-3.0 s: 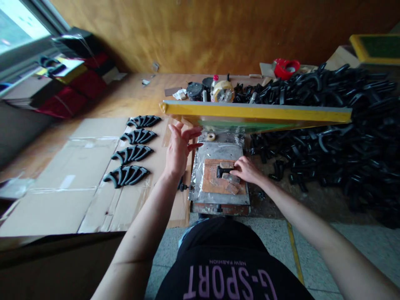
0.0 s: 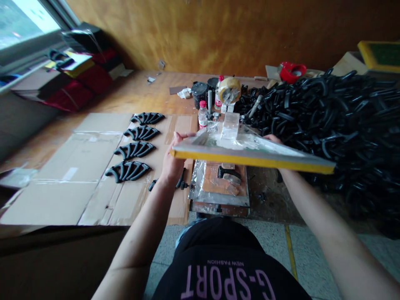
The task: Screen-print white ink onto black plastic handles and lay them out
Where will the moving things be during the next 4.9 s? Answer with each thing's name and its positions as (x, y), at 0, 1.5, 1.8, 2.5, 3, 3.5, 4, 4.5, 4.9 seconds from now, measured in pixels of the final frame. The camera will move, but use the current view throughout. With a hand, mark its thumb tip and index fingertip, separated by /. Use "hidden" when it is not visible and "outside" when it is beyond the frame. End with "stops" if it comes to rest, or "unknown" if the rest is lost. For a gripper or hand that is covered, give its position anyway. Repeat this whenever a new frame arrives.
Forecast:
yellow-edged screen-printing frame: (241, 148) (250, 124) (227, 171) (225, 172) (231, 169) (255, 124) stops
ink-covered squeegee: (231, 127) (231, 127) (231, 127) (225, 175) (232, 119) stops
black plastic handle: (158, 188) (158, 188) (158, 188) (158, 188) (158, 188) (158, 188) (143, 186) (143, 184) (131, 189)
black plastic handle: (229, 172) (229, 172) (229, 172) (229, 172) (229, 172) (229, 172) (141, 193) (144, 191) (127, 196)
black plastic handle: (182, 175) (182, 175) (182, 175) (182, 175) (182, 175) (182, 175) (173, 174) (174, 172) (164, 184)
black plastic handle: (174, 178) (174, 178) (174, 178) (174, 178) (174, 178) (174, 178) (168, 177) (168, 175) (156, 185)
black plastic handle: (166, 182) (166, 182) (166, 182) (166, 182) (166, 182) (166, 182) (155, 180) (154, 179) (142, 187)
left hand: (178, 131)/(194, 136) (180, 117)/(199, 124) (196, 171)/(197, 167) (200, 177)/(197, 171) (187, 159)/(196, 161) (186, 145)/(190, 142) (177, 191)/(170, 183) (178, 187)/(172, 181) (161, 201)/(157, 192)
right hand: (258, 139)/(257, 139) (229, 176)/(223, 171) (255, 152)/(252, 144) (229, 176)/(226, 178) (243, 134)/(247, 121) (242, 168)/(241, 170) (179, 182)/(179, 180) (174, 182)/(179, 178) (167, 197)/(163, 192)

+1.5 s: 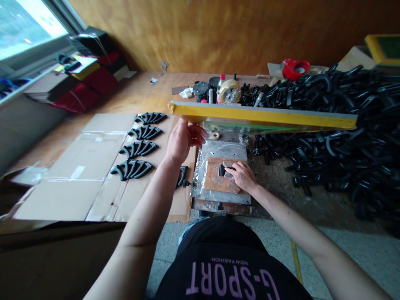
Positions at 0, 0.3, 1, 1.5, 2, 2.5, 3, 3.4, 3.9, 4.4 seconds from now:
yellow-edged screen-printing frame: (250, 121) (228, 169) (227, 170) (231, 168) (257, 123) stops
ink-covered squeegee: (230, 124) (230, 124) (225, 172) (236, 111) stops
black plastic handle: (159, 183) (159, 183) (159, 183) (159, 183) (159, 183) (146, 183) (146, 181) (134, 186) (115, 188) (118, 191)
black plastic handle: (155, 190) (155, 190) (155, 190) (155, 190) (155, 190) (143, 190) (144, 188) (128, 193) (106, 192) (108, 194)
black plastic handle: (183, 172) (183, 172) (183, 172) (183, 172) (183, 172) (175, 172) (175, 170) (166, 182) (144, 188) (141, 189)
black plastic handle: (176, 176) (176, 176) (176, 176) (176, 176) (176, 176) (171, 175) (171, 173) (160, 183) (136, 188) (133, 189)
black plastic handle: (169, 179) (169, 179) (169, 179) (169, 179) (169, 179) (163, 178) (164, 178) (151, 186) (127, 188) (126, 190)
left hand: (180, 115)/(200, 122) (197, 169)/(198, 164) (201, 175)/(198, 169) (188, 156)/(197, 158) (187, 143)/(191, 140) (179, 189)/(172, 181) (180, 184)/(174, 179) (163, 198)/(159, 190) (133, 202)/(131, 193) (141, 196)/(135, 187)
right hand: (230, 174)/(224, 169) (256, 150)/(253, 142) (230, 174)/(227, 176) (244, 132)/(248, 119) (244, 166)/(242, 168) (180, 180)/(181, 178) (176, 180)/(181, 176) (169, 194)/(166, 190) (165, 201)/(160, 197) (166, 199)/(161, 197)

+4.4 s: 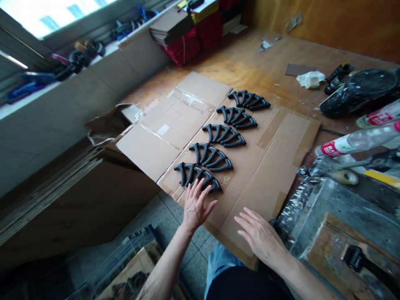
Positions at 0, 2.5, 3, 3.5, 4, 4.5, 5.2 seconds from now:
black plastic handle: (369, 266) (284, 203) (293, 219) stops
black plastic handle: hidden hidden outside outside (388, 281) outside hidden
left hand: (215, 202)/(212, 187) (260, 203)/(261, 195) unknown
right hand: (242, 229)/(236, 219) outside outside (381, 285)/(376, 260) (373, 263)/(360, 249) outside/(365, 277) outside

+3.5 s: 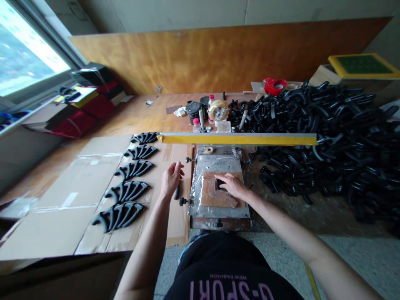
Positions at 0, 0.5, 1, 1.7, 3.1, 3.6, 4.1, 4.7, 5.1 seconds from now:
yellow-edged screen-printing frame: (233, 140) (233, 138) (235, 140) (226, 182) (225, 170) (232, 142) (232, 142) (224, 173) (222, 183)
ink-covered squeegee: (223, 127) (223, 127) (223, 127) (223, 127) (223, 127) (223, 127) (223, 127) (223, 127) (219, 172)
black plastic handle: (221, 184) (220, 183) (219, 184) hidden hidden (202, 197) (193, 195) (180, 193) (169, 191)
right hand: (220, 187)/(214, 178) (218, 180)/(215, 178) (218, 207)/(212, 188) (250, 166)/(246, 158) (249, 141)/(248, 137) (218, 192)/(218, 194) (261, 175)/(260, 170) (237, 177)/(231, 175) (222, 175)/(219, 174)

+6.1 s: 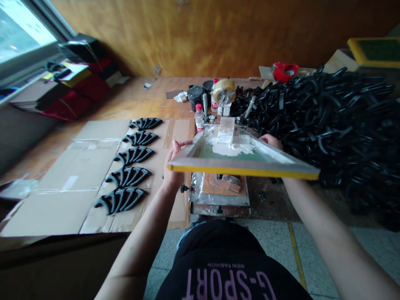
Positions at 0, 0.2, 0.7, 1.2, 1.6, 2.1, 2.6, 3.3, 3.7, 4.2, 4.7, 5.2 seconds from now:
yellow-edged screen-printing frame: (233, 153) (242, 127) (242, 127) (242, 127) (229, 165) (224, 172) (225, 172) (243, 127) (243, 127) (243, 127) (238, 145) (224, 172)
ink-covered squeegee: (226, 131) (226, 131) (226, 131) (226, 131) (226, 131) (222, 167) (224, 182) (227, 113) (227, 113) (227, 113) (227, 113) (224, 155)
black plastic handle: (227, 176) (226, 172) (166, 178) (164, 182) stops
black plastic handle: hidden hidden (267, 165) (232, 170) hidden hidden hidden (226, 172) (188, 190) (163, 187) (162, 190) (160, 192)
black plastic handle: hidden hidden hidden hidden hidden hidden hidden hidden hidden (248, 163) (223, 173) hidden
left hand: (176, 142)/(191, 145) (182, 136)/(194, 137) (173, 179)/(177, 188) (178, 154)/(179, 161) (183, 153)/(194, 155) (199, 179)/(197, 173) (199, 179)/(197, 174) (178, 134)/(194, 133) (187, 184)/(192, 189) (170, 184)/(169, 197) (173, 134)/(193, 135) (200, 181)/(194, 172)
right hand: (253, 141)/(253, 143) (231, 174)/(234, 172) (268, 170)/(267, 165) (242, 172)/(232, 166) (241, 172)/(235, 167) (225, 170)/(222, 170) (225, 182)/(221, 182) (232, 174)/(235, 173) (237, 170)/(236, 173) (247, 165)/(248, 161) (232, 172)/(227, 171) (224, 159)/(223, 156)

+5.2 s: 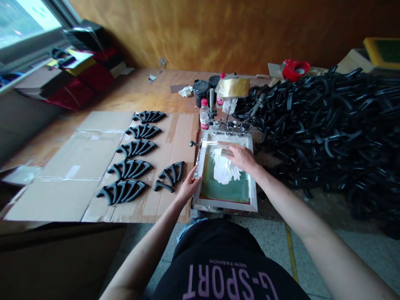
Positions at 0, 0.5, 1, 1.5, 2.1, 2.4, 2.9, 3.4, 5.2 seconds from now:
yellow-edged screen-printing frame: (226, 169) (226, 170) (233, 166) (255, 122) stops
ink-covered squeegee: (228, 152) (226, 175) (234, 129) stops
black plastic handle: (181, 170) (181, 170) (181, 170) (181, 170) (174, 165) (177, 165) (177, 162) (177, 162) (186, 117)
black plastic handle: (175, 173) (175, 173) (175, 173) (175, 173) (168, 169) (171, 170) (170, 167) (170, 166) (180, 117)
black plastic handle: (168, 178) (168, 178) (168, 178) (168, 178) (151, 177) (152, 177) (154, 174) (156, 171) (175, 117)
black plastic handle: (163, 186) (163, 186) (163, 186) (163, 186) (163, 186) (161, 186) (159, 182) (158, 180) (170, 118)
black plastic handle: hidden hidden hidden (227, 170) (154, 198) (157, 195) (157, 191) (156, 189) (166, 118)
left hand: (202, 177)/(196, 168) (202, 177)/(197, 170) (188, 156)/(198, 158) (204, 153)/(213, 158) (162, 194)/(171, 203) (165, 190)/(172, 201) (166, 185)/(173, 195) unknown
right hand: (228, 157)/(227, 154) (233, 177)/(227, 177) (252, 129)/(255, 118) (235, 171)/(236, 174) (166, 182)/(166, 179) (166, 183)/(162, 178) (168, 179)/(166, 177) (165, 187)/(167, 181) (174, 154)/(174, 148)

